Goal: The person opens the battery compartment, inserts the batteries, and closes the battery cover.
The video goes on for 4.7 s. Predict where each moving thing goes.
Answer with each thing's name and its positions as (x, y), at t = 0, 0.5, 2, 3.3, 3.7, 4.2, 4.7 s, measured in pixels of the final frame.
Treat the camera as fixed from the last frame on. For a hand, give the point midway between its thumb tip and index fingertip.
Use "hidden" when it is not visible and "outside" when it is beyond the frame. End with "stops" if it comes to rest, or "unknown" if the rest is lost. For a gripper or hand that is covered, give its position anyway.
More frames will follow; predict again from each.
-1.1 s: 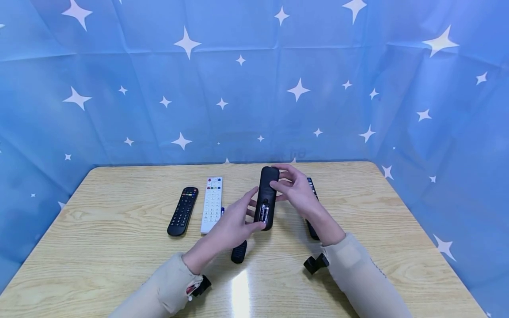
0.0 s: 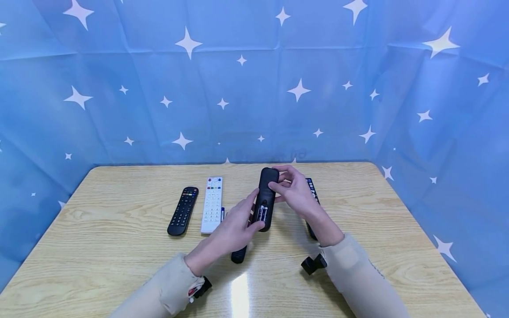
black battery cover: (239, 254) (239, 254) (240, 251) (243, 247) (246, 245) (253, 236) (258, 227)
left hand: (270, 204) (267, 202) (250, 248) (253, 241) (256, 238) (263, 231) (266, 223)

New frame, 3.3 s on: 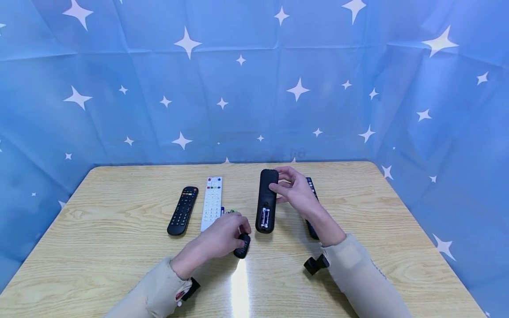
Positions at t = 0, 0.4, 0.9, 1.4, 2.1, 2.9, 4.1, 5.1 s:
black battery cover: (243, 246) (246, 244) (252, 235) (257, 226) (261, 222) stops
left hand: (253, 240) (255, 237) (262, 230) (265, 222) (268, 216) (269, 215) (263, 204) (263, 206)

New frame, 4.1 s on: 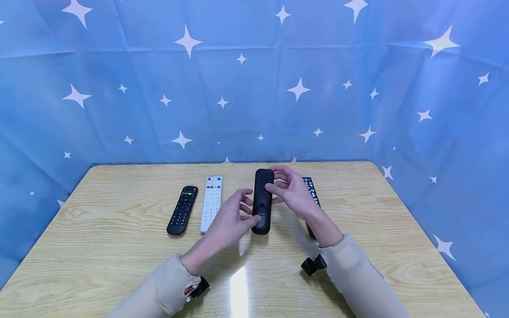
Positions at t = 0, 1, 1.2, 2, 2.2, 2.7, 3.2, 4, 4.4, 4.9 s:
black remote control: (262, 201) (262, 201) (262, 201) (264, 200) (263, 199) (260, 197) (259, 196) (260, 195) (264, 197) (275, 203)
left hand: (263, 204) (263, 206) (263, 206) (264, 208) (268, 209) (269, 211) (266, 208) (267, 207) (263, 207) (254, 211)
right hand: (273, 177) (272, 180) (272, 180) (273, 178) (273, 176) (270, 178) (268, 180) (268, 180) (269, 182) (274, 189)

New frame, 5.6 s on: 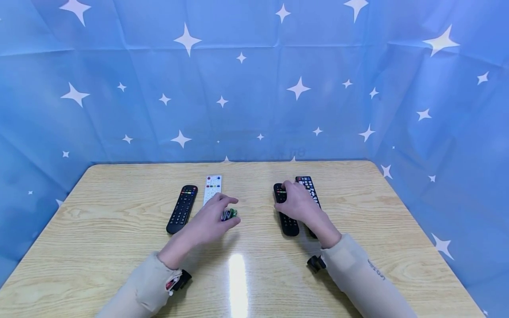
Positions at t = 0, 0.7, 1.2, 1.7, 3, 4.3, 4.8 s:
white remote control: (212, 193) (212, 193) (214, 203) (214, 203) (213, 202) (241, 201) (242, 195)
left hand: (245, 210) (228, 199) (226, 196) (226, 197) (222, 186) (244, 183) (240, 177)
right hand: (285, 196) (286, 200) (285, 196) (282, 197) (275, 200) (255, 205) (253, 204)

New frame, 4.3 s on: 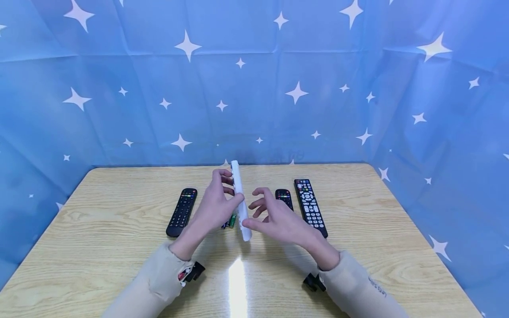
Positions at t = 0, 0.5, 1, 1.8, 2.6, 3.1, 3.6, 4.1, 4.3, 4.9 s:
white remote control: (240, 201) (240, 194) (240, 193) (240, 194) (239, 191) (239, 189) (240, 188) (234, 187) (231, 186) (220, 183)
white battery cover: hidden (250, 212) (250, 209) (250, 208) (251, 205) (251, 202) (253, 200) (255, 201) (260, 204) (259, 215)
left hand: (243, 185) (239, 179) (236, 177) (240, 177) (240, 176) (240, 177) (240, 177) (234, 176) (229, 174) (219, 170)
right hand: (254, 207) (252, 206) (250, 208) (252, 211) (250, 207) (255, 204) (257, 202) (260, 201) (262, 203) (261, 217)

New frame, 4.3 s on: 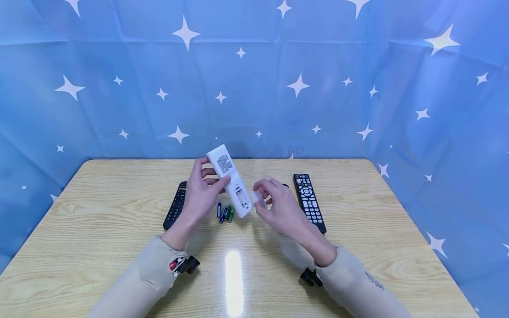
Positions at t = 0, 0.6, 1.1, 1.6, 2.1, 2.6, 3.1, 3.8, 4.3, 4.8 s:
white remote control: (230, 181) (219, 178) (211, 180) (205, 181) (202, 181) (201, 182) (202, 182) (205, 184) (208, 186) (211, 187)
white battery cover: (259, 200) (258, 211) (258, 217) (256, 218) hidden hidden hidden hidden hidden hidden
green battery: (228, 213) (228, 213) (228, 213) (228, 213) (228, 213) (229, 211) (230, 210) (226, 203) (223, 200) (223, 199)
left hand: (228, 169) (217, 165) (210, 166) (204, 166) (201, 167) (200, 168) (200, 169) (203, 169) (207, 172) (210, 172)
right hand: (262, 199) (260, 213) (262, 221) (256, 220) (238, 216) (233, 215) (237, 214) (231, 205) (228, 201) (229, 200)

